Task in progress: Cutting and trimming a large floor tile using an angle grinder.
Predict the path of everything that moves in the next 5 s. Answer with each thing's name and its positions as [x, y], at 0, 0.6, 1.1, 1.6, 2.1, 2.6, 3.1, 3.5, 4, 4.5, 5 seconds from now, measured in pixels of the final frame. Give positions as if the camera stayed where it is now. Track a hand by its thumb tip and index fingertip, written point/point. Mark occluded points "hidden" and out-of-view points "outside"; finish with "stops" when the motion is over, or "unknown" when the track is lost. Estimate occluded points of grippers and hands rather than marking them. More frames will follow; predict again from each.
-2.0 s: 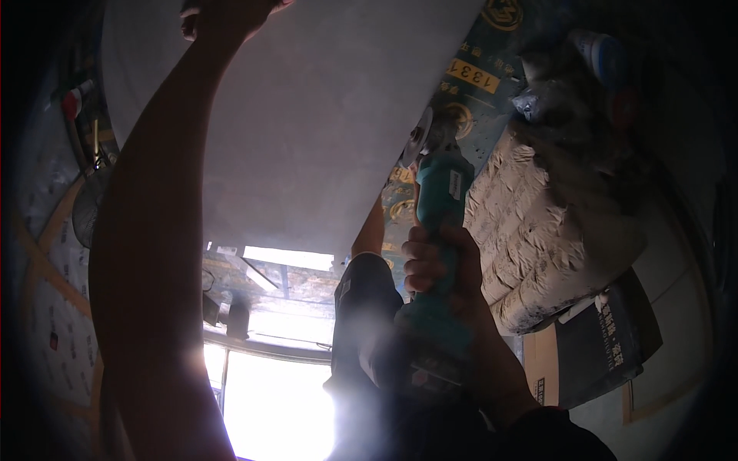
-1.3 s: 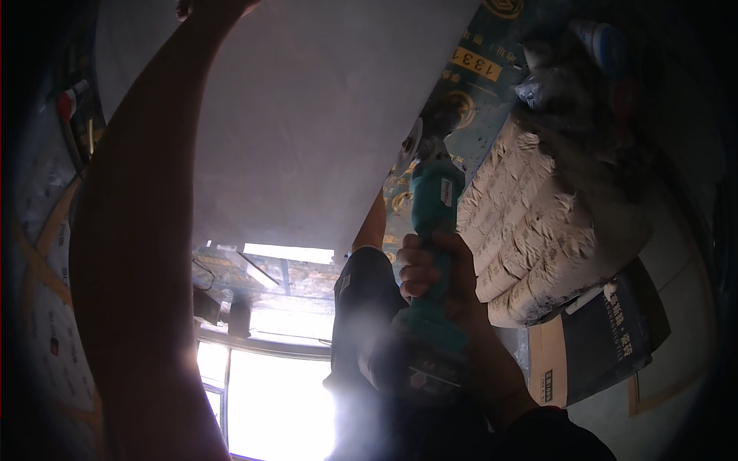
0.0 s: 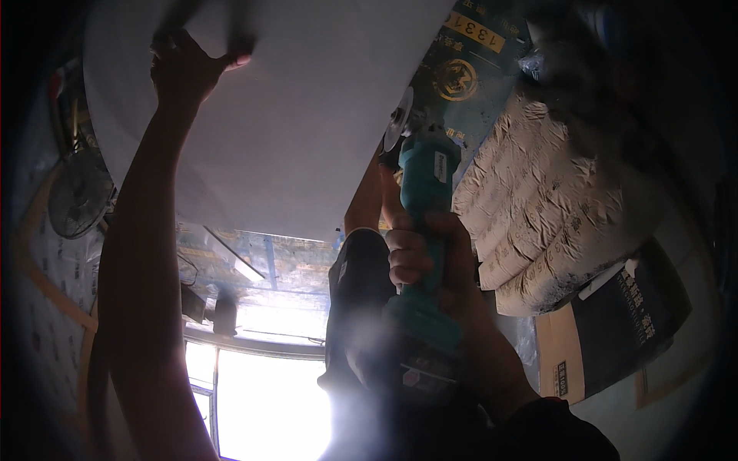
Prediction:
teal cordless angle grinder: [426, 225] [421, 236] [411, 246] [400, 258] [391, 268] [386, 274] [383, 279] [379, 281] [373, 288] [373, 290] [365, 291]
left hand: [243, 59]/[173, 28] [252, 41]/[171, 26] [255, 40]/[170, 21] [260, 39]/[174, 17] [253, 46]/[171, 22] [255, 42]/[171, 20] [258, 40]/[173, 16] [251, 43]/[169, 16] [252, 47]/[170, 18] [263, 41]/[176, 14] [243, 44]/[174, 11]
right hand: [429, 211]/[413, 223] [427, 218]/[416, 230] [418, 231]/[404, 242] [407, 244]/[396, 253] [398, 256]/[389, 266] [395, 265]/[376, 270] [389, 270]/[376, 278] [385, 273]/[371, 281] [381, 282]/[366, 288] [378, 280]/[366, 288] [370, 282]/[358, 290]

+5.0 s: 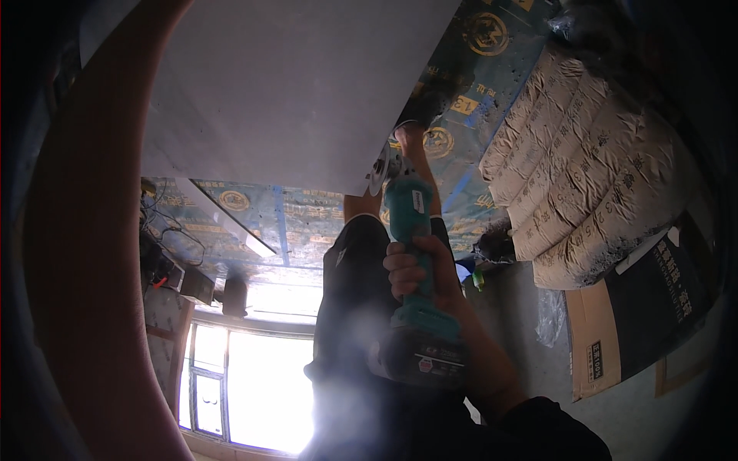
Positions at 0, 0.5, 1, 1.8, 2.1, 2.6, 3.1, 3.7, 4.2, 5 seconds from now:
teal cordless angle grinder: [413, 248] [423, 244] [439, 224] [477, 176] [499, 147] [533, 110] [562, 74] [585, 37] [608, 1] hidden
right hand: [418, 235]/[404, 246] [428, 232]/[413, 241] [445, 218]/[430, 228] [485, 176]/[463, 182] [505, 148]/[486, 155] [538, 112]/[521, 112] [564, 79]/[550, 80] [588, 39]/[572, 39] [611, 5]/[601, 2] unknown

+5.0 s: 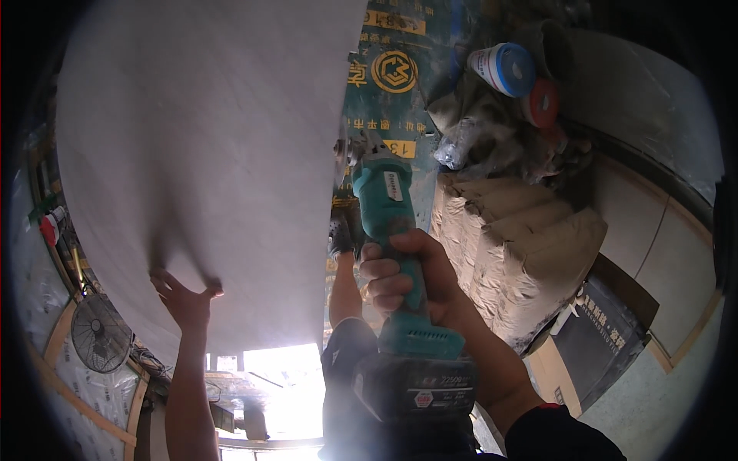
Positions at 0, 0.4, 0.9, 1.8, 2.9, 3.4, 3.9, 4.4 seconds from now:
teal cordless angle grinder: [392, 235] [395, 219] [405, 189] [402, 190] [393, 279] [374, 322] [367, 327] [364, 324]
right hand: [398, 239]/[381, 250] [404, 218]/[381, 233] [417, 189]/[394, 203] [414, 190]/[391, 204] [403, 304]/[397, 288] [387, 318]/[387, 313] [379, 318]/[374, 316] [373, 317]/[365, 317]

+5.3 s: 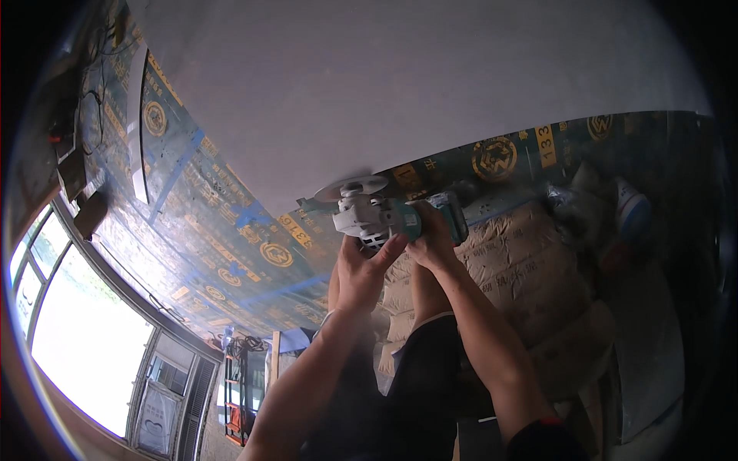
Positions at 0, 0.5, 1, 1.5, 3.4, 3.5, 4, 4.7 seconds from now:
teal cordless angle grinder: [394, 218] [430, 204] [411, 214] [479, 190] [546, 184] [546, 185] [596, 159] [632, 151]
left hand: [403, 235]/[389, 223] [458, 225]/[422, 208] [426, 230]/[399, 215] [524, 212]/[462, 205] [590, 190]/[547, 170] [589, 191]/[550, 170] [637, 182]/[595, 165] [669, 169]/[630, 153]
right hand: [397, 222]/[403, 214] [430, 220]/[437, 202] [409, 221]/[416, 213] [471, 213]/[470, 209] [535, 201]/[539, 186] [534, 204]/[537, 188] [583, 198]/[584, 183] [625, 182]/[622, 168]

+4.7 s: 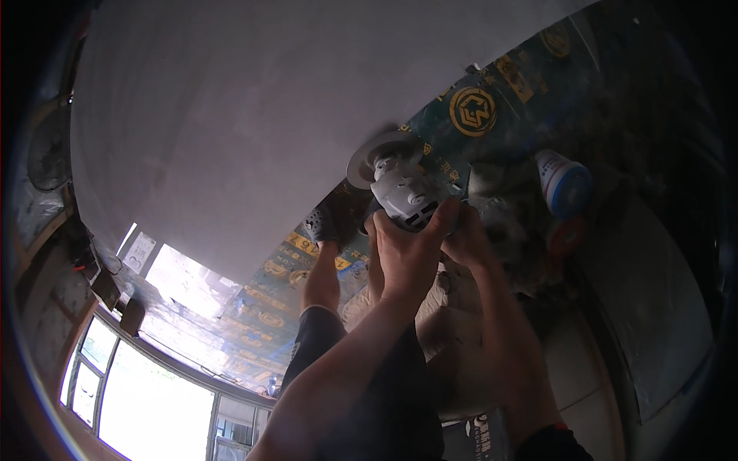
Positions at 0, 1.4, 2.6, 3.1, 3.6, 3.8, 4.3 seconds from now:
teal cordless angle grinder: [412, 194] [426, 182] [387, 348] [432, 261] [408, 239] [395, 224] [409, 196]
left hand: [448, 204]/[405, 202] [468, 178]/[434, 172] [306, 459]/[308, 390] [338, 345]/[335, 299] [397, 258]/[394, 252] [390, 241]/[386, 235] [421, 220]/[405, 215]
right hand: [426, 226]/[430, 205] [440, 212]/[443, 188] [392, 346]/[368, 345] [382, 294]/[390, 286] [420, 254]/[425, 228] [411, 244]/[414, 219] [417, 220]/[421, 193]

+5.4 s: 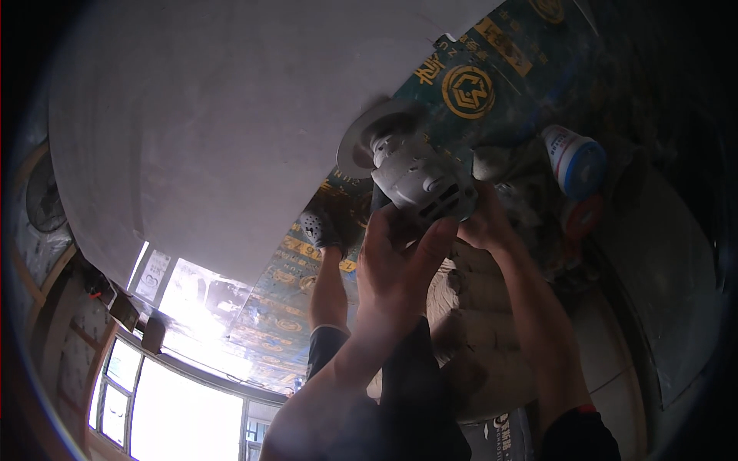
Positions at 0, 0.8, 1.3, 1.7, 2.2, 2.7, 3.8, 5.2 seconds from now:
teal cordless angle grinder: [424, 182] [402, 200] [438, 157] [442, 157] [382, 242] [392, 270] [396, 303] [371, 297]
left hand: [436, 221]/[424, 210] [411, 246]/[397, 222] [469, 211]/[441, 184] [483, 206]/[442, 187] [364, 277]/[360, 242] [374, 397]/[352, 319] outside/[305, 387] [268, 458]/[277, 377]
right hand: [436, 217]/[434, 190] [420, 224]/[420, 192] [445, 202]/[443, 170] [446, 200]/[445, 174] [398, 247]/[400, 233] [389, 299]/[397, 270] [409, 320]/[363, 317] [381, 326]/[339, 315]

